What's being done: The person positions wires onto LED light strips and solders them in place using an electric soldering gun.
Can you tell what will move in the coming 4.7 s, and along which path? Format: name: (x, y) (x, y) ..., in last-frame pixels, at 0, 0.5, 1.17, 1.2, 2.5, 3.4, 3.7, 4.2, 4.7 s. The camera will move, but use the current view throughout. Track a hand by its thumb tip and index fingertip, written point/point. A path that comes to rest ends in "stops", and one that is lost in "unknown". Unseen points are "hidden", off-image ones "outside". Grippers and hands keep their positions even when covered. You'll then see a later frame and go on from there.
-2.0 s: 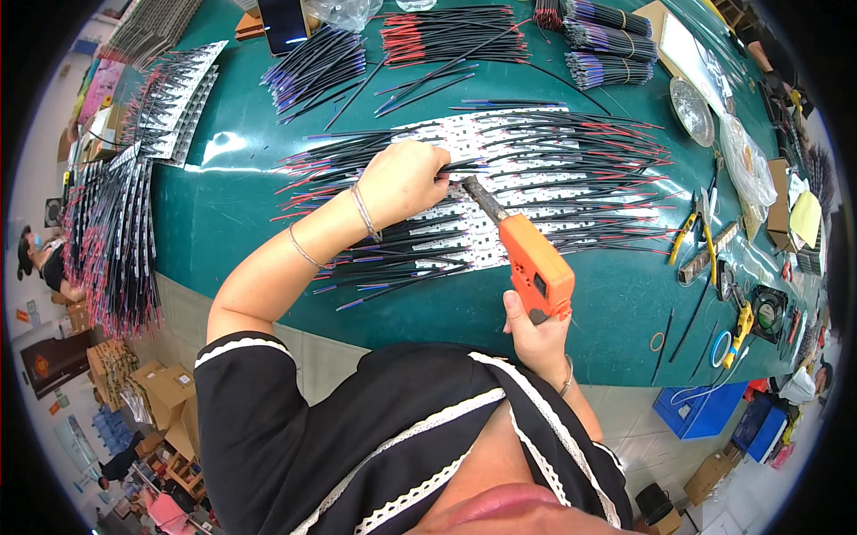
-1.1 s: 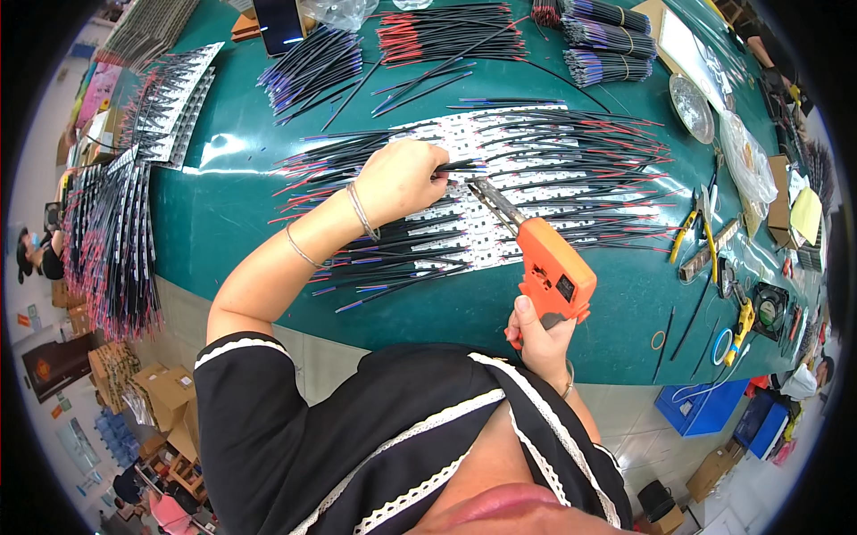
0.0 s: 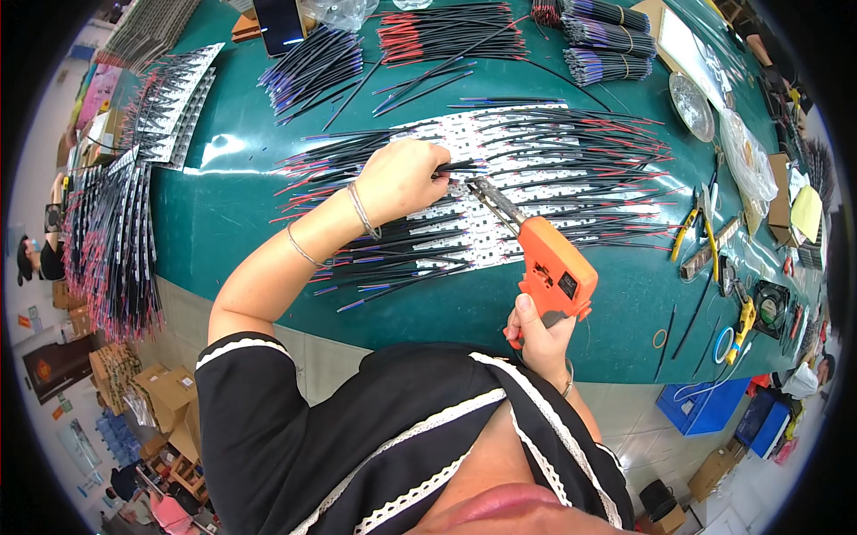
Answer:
orange soldering gun: (553, 263) (548, 262) (568, 263) (569, 263) (606, 233) (549, 239) (543, 238) (527, 243) (556, 244)
right hand: (520, 294)/(523, 285) (518, 294)/(521, 287) (532, 295)/(534, 280) (534, 294)/(536, 278) (570, 265)/(569, 250) (522, 270)/(526, 266) (515, 272)/(521, 266) (502, 280)/(513, 263) (525, 275)/(530, 271)

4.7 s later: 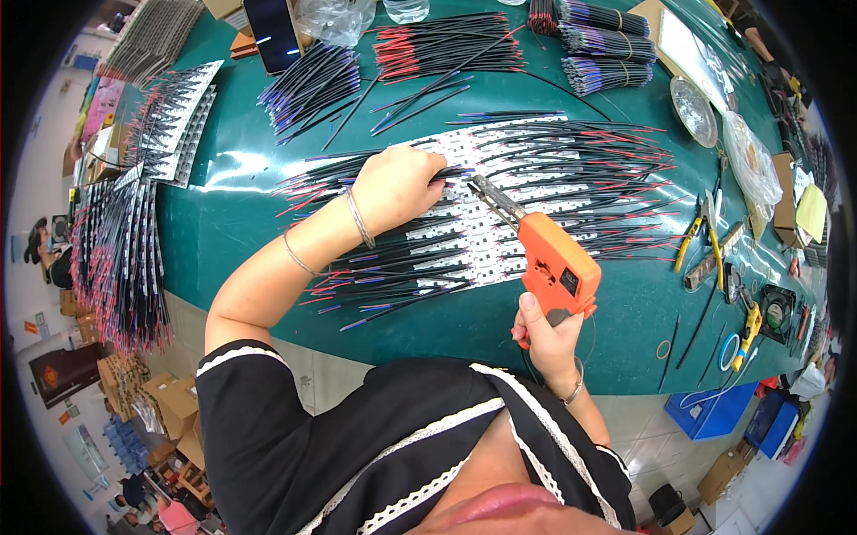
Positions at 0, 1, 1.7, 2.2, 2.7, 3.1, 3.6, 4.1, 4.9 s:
orange soldering gun: (556, 261) (542, 262) (606, 217) (558, 235) (544, 233) (529, 240) (557, 240) (539, 240) (552, 243)
small bunch of black wires with purple tips: (441, 174) (440, 177) (416, 145) (425, 158) (431, 161) (435, 162) stops
left hand: (439, 182)/(434, 173) (441, 186)/(433, 178) (435, 151)/(421, 144) (436, 165)/(426, 157) stops
right hand: (525, 293)/(530, 288) (516, 296)/(524, 288) (572, 249)/(569, 238) (532, 266)/(534, 262) (517, 271)/(517, 259) (505, 275)/(518, 258) (524, 274)/(531, 261) (509, 276)/(516, 262) (518, 277)/(525, 269)

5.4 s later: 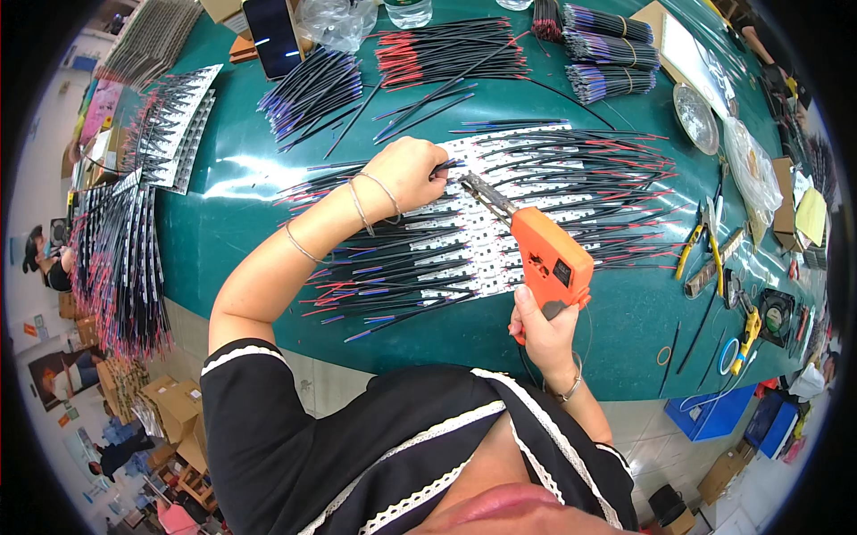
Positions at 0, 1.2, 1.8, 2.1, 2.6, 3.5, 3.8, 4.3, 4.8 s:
orange soldering gun: (549, 254) (592, 231) (609, 206) (606, 211) (603, 215) (600, 218) (567, 226) (549, 227) (536, 229)
small bunch of black wires with purple tips: (441, 167) (437, 170) (442, 175) (420, 149) (286, 126) (422, 144) (427, 148) (435, 148) (440, 147)
left hand: (440, 176)/(433, 171) (442, 180)/(439, 168) (451, 185)/(445, 174) (416, 161)/(409, 150) (286, 113)/(300, 108) (432, 155)/(425, 146) (433, 161)/(427, 153) stops
right hand: (520, 288)/(524, 286) (560, 262)/(557, 262) (592, 233)/(581, 213) (590, 240)/(580, 224) (585, 243)/(576, 226) (575, 258)/(566, 236) (538, 260)/(536, 251) (527, 259)/(523, 267) (510, 264)/(515, 261)

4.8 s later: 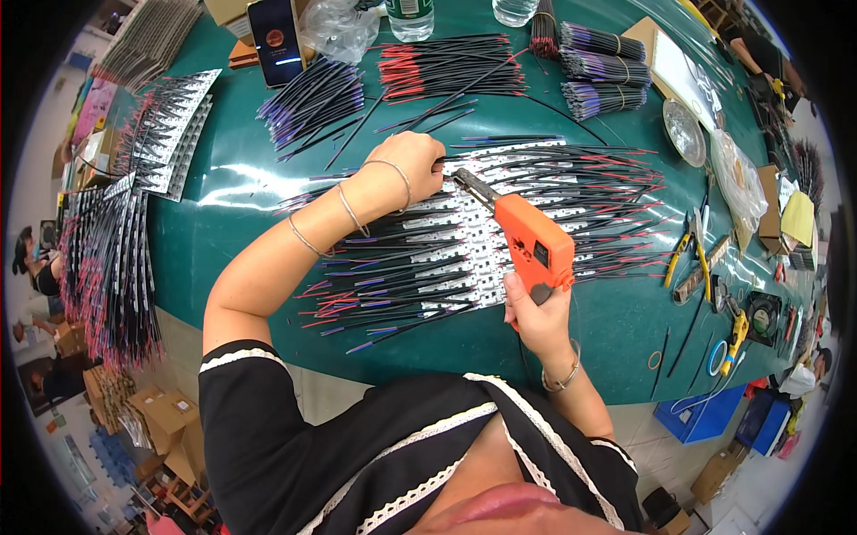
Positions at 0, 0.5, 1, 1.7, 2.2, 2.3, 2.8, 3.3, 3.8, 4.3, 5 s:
orange soldering gun: (533, 241) (528, 245) (551, 247) (536, 250) (583, 232) (590, 216) (556, 216) (554, 215) (542, 222) (536, 221) (513, 229)
small bunch of black wires with purple tips: (439, 160) (443, 161) (438, 161) (441, 166) (440, 165) (439, 165) (416, 157) (419, 147) (426, 154) (427, 152) (430, 148)
left hand: (436, 169)/(429, 166) (438, 166)/(429, 164) (438, 170)/(429, 167) (438, 174)/(432, 171) (439, 174)/(430, 170) (442, 174)/(431, 168) (423, 157)/(421, 148) (425, 148)/(420, 140) (429, 159)/(425, 153) stops
right hand: (508, 275)/(513, 272) (500, 283)/(509, 262) (525, 278)/(522, 280) (510, 282)/(512, 285) (553, 261)/(549, 257) (558, 245)/(553, 247) (532, 248)/(528, 252) (530, 246)/(526, 248) (520, 254)/(518, 253) (515, 252)/(511, 260) (493, 269)/(504, 248)

